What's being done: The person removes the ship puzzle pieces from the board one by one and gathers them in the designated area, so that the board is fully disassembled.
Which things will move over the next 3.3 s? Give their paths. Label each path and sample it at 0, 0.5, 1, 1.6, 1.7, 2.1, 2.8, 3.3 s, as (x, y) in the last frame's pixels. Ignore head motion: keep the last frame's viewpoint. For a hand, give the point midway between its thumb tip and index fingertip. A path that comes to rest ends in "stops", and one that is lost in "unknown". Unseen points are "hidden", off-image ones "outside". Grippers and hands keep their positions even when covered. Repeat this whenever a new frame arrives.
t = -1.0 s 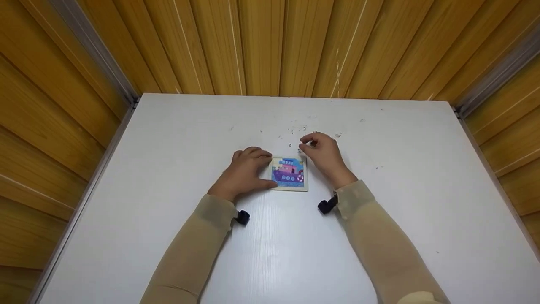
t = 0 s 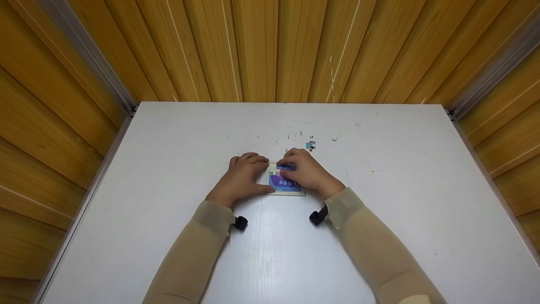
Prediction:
blue and pink puzzle piece with white windows: (285, 167) (285, 168) (285, 167) (286, 169) (286, 169) (287, 168) (289, 163) (310, 144)
right hand: (282, 172) (282, 173) (283, 170) (284, 173) (284, 173) (288, 173) (290, 168) (312, 149)

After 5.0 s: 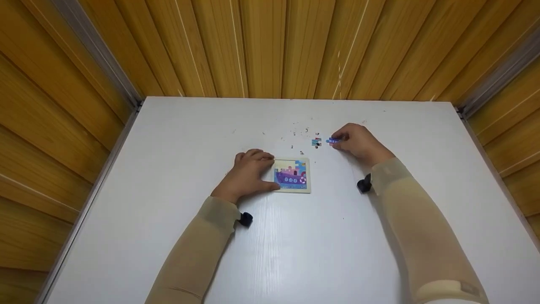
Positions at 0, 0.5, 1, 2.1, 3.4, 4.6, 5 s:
right hand: (337, 145) (334, 140) (314, 147) (301, 172) stops

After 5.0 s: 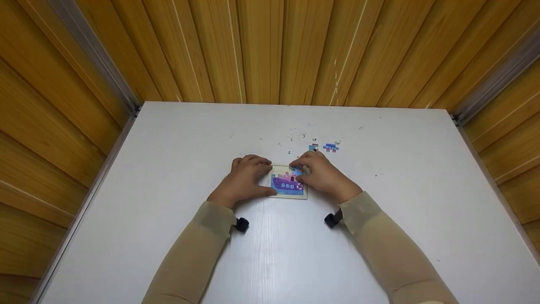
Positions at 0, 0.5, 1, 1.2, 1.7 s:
sky blue corner puzzle piece: (298, 171) (296, 172) (294, 170) (295, 168) (308, 154)
right hand: (297, 175) (299, 173) (301, 173) (301, 172) (316, 157)

